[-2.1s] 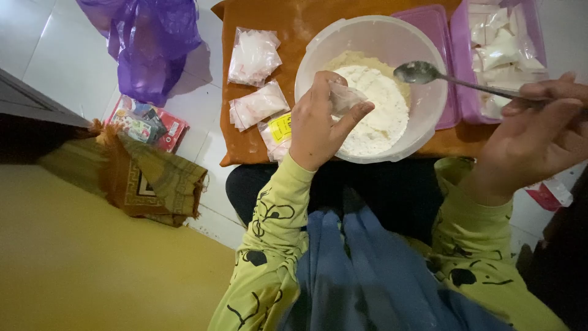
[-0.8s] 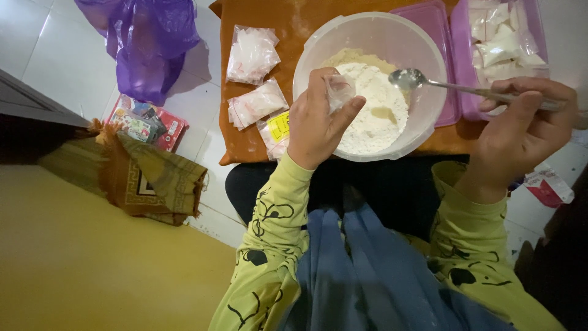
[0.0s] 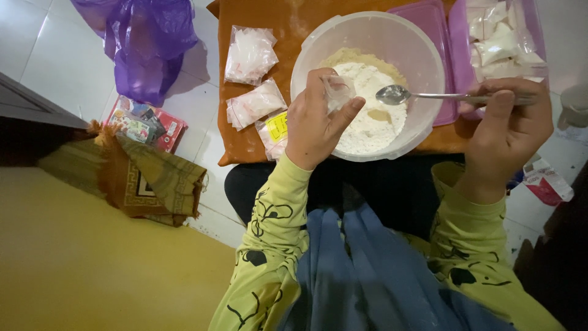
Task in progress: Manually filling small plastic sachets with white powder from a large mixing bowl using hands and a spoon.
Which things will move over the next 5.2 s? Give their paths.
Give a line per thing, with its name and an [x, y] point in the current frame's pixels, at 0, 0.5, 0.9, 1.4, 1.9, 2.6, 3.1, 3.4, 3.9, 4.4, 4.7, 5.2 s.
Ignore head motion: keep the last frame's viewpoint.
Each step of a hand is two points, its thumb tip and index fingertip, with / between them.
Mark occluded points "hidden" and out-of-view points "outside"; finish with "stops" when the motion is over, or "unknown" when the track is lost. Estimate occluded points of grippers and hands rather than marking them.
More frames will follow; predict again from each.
long metal spoon: [450, 97] [444, 100] [453, 92] [410, 94] [451, 76] [459, 77] [392, 111] [392, 113] [465, 81] [423, 74] [419, 82] [454, 73]
small clear plastic sachet: [337, 93] [338, 93] [338, 92] [341, 93] [343, 95] [348, 97] [350, 98] [349, 97] [341, 93] [340, 93] [344, 94] [348, 97]
left hand: [362, 100]/[334, 77] [363, 100]/[335, 79] [361, 98]/[334, 76] [367, 100]/[337, 77] [370, 104]/[337, 77] [374, 109]/[345, 83] [374, 112]/[352, 94] [373, 111]/[350, 89] [361, 100]/[341, 78] [364, 102]/[340, 73] [370, 107]/[341, 75] [376, 114]/[348, 84]
right hand: [503, 88]/[493, 85] [495, 89]/[488, 86] [505, 84]/[496, 81] [434, 84]/[430, 87] [504, 61]/[493, 61] [539, 71]/[529, 58] [420, 110]/[421, 115] [426, 123]/[429, 132] [536, 85]/[523, 69] [445, 73]/[439, 73] [437, 72]/[433, 76] [520, 60]/[510, 56]

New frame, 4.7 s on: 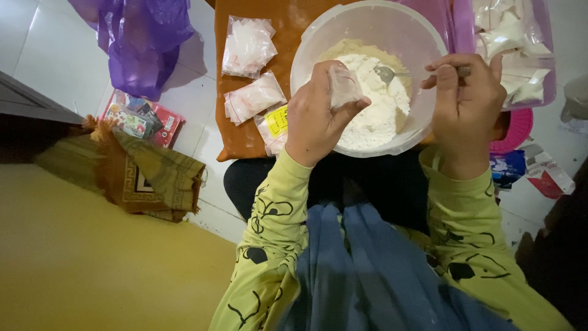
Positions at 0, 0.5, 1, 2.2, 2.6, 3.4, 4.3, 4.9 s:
long metal spoon: [421, 74] [458, 64] [472, 70] [486, 75] [454, 70] [441, 78] [472, 79] [420, 106]
left hand: [370, 100]/[341, 67] [377, 107]/[348, 77] [378, 108]/[347, 76] [368, 94]/[346, 79] [363, 90]/[345, 76] [371, 97]/[351, 84] [372, 100]/[345, 77] [371, 99]/[348, 77]
right hand: [440, 63]/[436, 67] [527, 49]/[517, 46] [578, 60]/[545, 54] [579, 108]/[547, 87] [490, 71]/[485, 67] [478, 66]/[473, 66] [565, 85]/[542, 78] [485, 143]/[484, 141]

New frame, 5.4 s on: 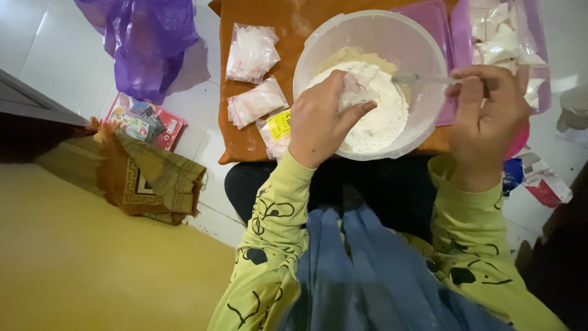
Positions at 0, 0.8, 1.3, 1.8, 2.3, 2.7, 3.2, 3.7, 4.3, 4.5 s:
long metal spoon: [443, 80] [466, 74] [481, 74] [465, 79] [392, 112] [434, 101] [447, 78] [426, 93] [467, 73] [476, 72]
right hand: [471, 77]/[460, 76] [529, 66]/[521, 61] [563, 69]/[549, 62] [548, 77]/[534, 60] [431, 111]/[424, 117] [505, 135]/[515, 129] [479, 78]/[474, 72] [444, 80]/[434, 82] [531, 64]/[521, 61] [545, 64]/[534, 60]

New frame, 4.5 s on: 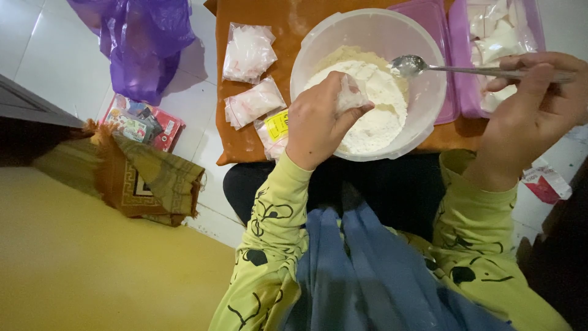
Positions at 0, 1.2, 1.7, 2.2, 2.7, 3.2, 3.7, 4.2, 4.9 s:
long metal spoon: [476, 71] [412, 115] [450, 78] [443, 90] [474, 76] [484, 69] [480, 73] [433, 101] [457, 104]
right hand: [546, 63]/[535, 58] [462, 145]/[465, 148] [486, 80]/[475, 74] [478, 77]/[467, 74] [540, 65]/[529, 61] [549, 62]/[535, 59] [579, 70]/[553, 62] [490, 96]/[485, 91] [549, 155]/[536, 132]

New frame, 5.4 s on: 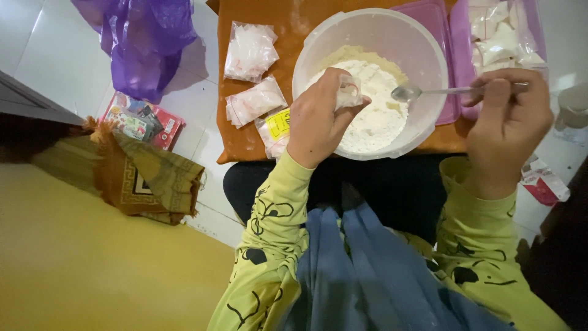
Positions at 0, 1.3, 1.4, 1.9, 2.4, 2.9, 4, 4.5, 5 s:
long metal spoon: [456, 90] [487, 76] [486, 74] [446, 91] [403, 118] [455, 78] [476, 77] [482, 70] [441, 97]
left hand: [366, 101]/[349, 82] [368, 102]/[353, 90] [369, 102]/[351, 88] [374, 107]/[350, 81] [367, 106]/[351, 88] [363, 98]/[346, 83] [367, 100]/[346, 86] [375, 107]/[350, 88] [376, 109]/[348, 81]
right hand: [494, 78]/[488, 76] [558, 68]/[543, 63] [569, 68]/[550, 63] [522, 84]/[516, 75] [448, 136]/[452, 139] [501, 70]/[492, 71] [532, 67]/[532, 60] [555, 61]/[549, 53] [504, 78]/[496, 80]

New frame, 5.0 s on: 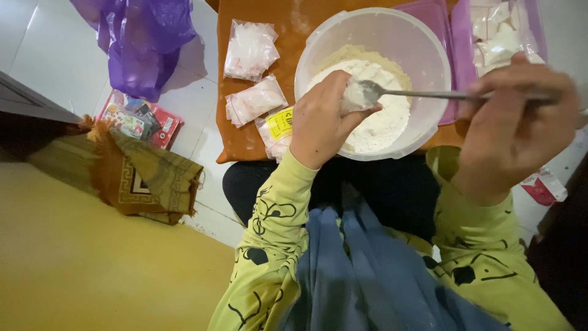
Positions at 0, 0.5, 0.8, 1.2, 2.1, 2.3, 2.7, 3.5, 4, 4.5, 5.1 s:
long metal spoon: [445, 95] [412, 121] [457, 103] [456, 81] [477, 77] [478, 74] [485, 70] [494, 68] [499, 65] [433, 104] [461, 94]
right hand: [509, 75]/[501, 77] [457, 149]/[466, 157] [543, 138]/[532, 136] [486, 76]/[483, 67] [533, 62]/[532, 57] [535, 62]/[534, 56] [544, 58]/[541, 52] [556, 57]/[553, 51] [587, 56]/outside [485, 90]/[486, 93] [524, 123]/[523, 118]

